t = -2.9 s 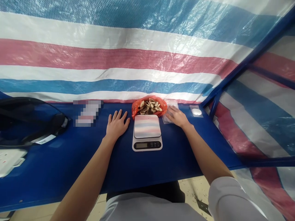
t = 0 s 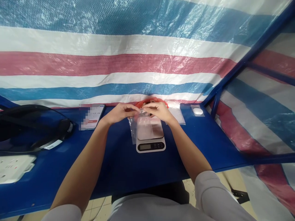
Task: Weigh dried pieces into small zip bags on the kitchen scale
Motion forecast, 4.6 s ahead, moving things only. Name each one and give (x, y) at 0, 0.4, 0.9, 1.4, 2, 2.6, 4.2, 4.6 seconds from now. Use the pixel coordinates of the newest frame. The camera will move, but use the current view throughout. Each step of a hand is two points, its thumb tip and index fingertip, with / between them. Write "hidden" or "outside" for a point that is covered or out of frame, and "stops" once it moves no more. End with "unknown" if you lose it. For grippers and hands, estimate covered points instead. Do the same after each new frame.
small clear zip bag: (139, 127) (138, 124) (139, 125) (140, 124) (142, 121) (143, 118) stops
left hand: (139, 113)/(141, 112) (140, 109)/(139, 106) (142, 106)/(141, 115) (145, 110)/(143, 116) (144, 112)/(142, 109) (152, 120)/(145, 104) (152, 121)/(147, 105) (151, 117)/(147, 105)
right hand: (143, 109)/(141, 108) (147, 110)/(146, 111) (146, 112)/(145, 114) (146, 112)/(147, 115) (150, 112)/(151, 114) (149, 112)/(149, 115) (147, 108)/(146, 111) (145, 111)/(144, 112)

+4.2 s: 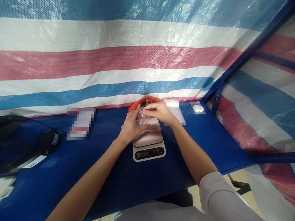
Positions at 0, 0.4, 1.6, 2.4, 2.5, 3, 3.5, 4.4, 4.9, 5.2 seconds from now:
small clear zip bag: (142, 121) (140, 121) (130, 116) (128, 116) (128, 116) (131, 116) (133, 122) (126, 116) stops
left hand: (149, 125)/(142, 107) (148, 121)/(142, 108) (140, 110)/(134, 101) (137, 111)/(132, 103) (137, 111)/(132, 103) (140, 113)/(135, 103) (146, 118)/(143, 107) (136, 112)/(133, 105) stops
right hand: (142, 112)/(141, 115) (140, 114)/(139, 115) (148, 105)/(147, 106) (144, 105)/(145, 106) (144, 105)/(144, 106) (141, 104)/(138, 101) (137, 112)/(131, 111) (145, 112)/(141, 113) (140, 116)/(139, 114) (140, 114)/(140, 110)

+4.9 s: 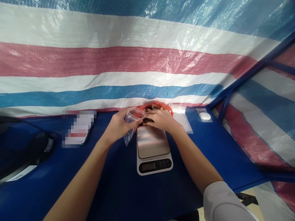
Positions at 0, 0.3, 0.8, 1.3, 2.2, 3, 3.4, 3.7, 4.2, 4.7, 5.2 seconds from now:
small clear zip bag: (132, 123) (132, 123) (131, 123) (130, 123) (130, 123) (136, 127) (137, 130) (138, 131) (137, 129) (131, 124) (127, 122)
pinch of dried brown slices: hidden hidden hidden hidden (149, 116) (151, 114) (147, 120) (146, 122) (140, 123) (128, 134) (124, 133)
left hand: (143, 119)/(139, 108) (144, 120)/(140, 109) (141, 118)/(137, 109) (140, 117)/(136, 109) (141, 118)/(137, 109) (148, 126)/(146, 113) (152, 129)/(150, 116) (153, 130)/(152, 119) (151, 128)/(150, 118) (140, 120)/(137, 109) (139, 119)/(135, 111)
right hand: (146, 121)/(144, 119) (145, 120)/(145, 115) (144, 116)/(144, 116) (148, 119)/(147, 118) (149, 118)/(148, 119) (156, 115)/(154, 114) (150, 123)/(148, 123) (148, 124)/(146, 127) (144, 123)/(141, 125) (154, 116)/(150, 114) (145, 120)/(142, 119)

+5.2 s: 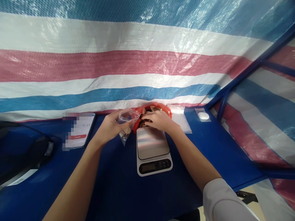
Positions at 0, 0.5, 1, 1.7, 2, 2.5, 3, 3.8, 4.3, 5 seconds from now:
small clear zip bag: (127, 124) (128, 124) (130, 124) (135, 129) (135, 127) (141, 126) (155, 134) stops
pinch of dried brown slices: (124, 134) (124, 134) (126, 134) hidden hidden hidden (150, 136) stops
left hand: (138, 121)/(134, 112) (138, 121)/(135, 112) (139, 122)/(137, 111) (147, 127)/(147, 119) (147, 126)/(145, 116) (153, 130)/(150, 113) (146, 140)/(144, 128) (132, 138)/(131, 128) (131, 143)/(129, 131) (132, 143)/(131, 131)
right hand: (145, 121)/(141, 121) (142, 120)/(141, 121) (149, 114)/(146, 112) (143, 120)/(138, 122) (141, 121)/(136, 121) (147, 125)/(145, 127) (169, 134)/(167, 131) (177, 130)/(174, 127) (172, 139)/(168, 130) unknown

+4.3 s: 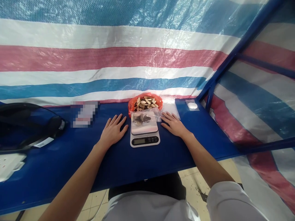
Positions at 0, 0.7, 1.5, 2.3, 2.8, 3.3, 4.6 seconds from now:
pinch of dried brown slices: (141, 119) (141, 119) (141, 119) (144, 120) (139, 123) (137, 122) (146, 127)
left hand: (126, 126)/(125, 117) (127, 126)/(126, 117) (127, 120)/(128, 113) (139, 122)/(141, 115) (140, 109)/(142, 108) (141, 103)/(142, 106) (139, 108)/(138, 111)

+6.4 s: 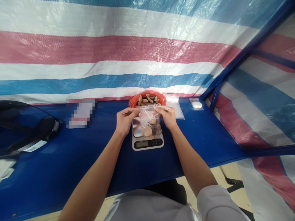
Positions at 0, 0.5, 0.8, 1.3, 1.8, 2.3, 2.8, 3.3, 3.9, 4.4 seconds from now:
left hand: (140, 110)/(139, 111) (141, 110)/(140, 113) (142, 111)/(140, 113) (144, 112)/(142, 114) (143, 112)/(142, 113) (146, 112)/(143, 112) stops
right hand: (154, 107)/(154, 110) (153, 108)/(152, 111) (154, 108)/(153, 112) (153, 110)/(153, 112) stops

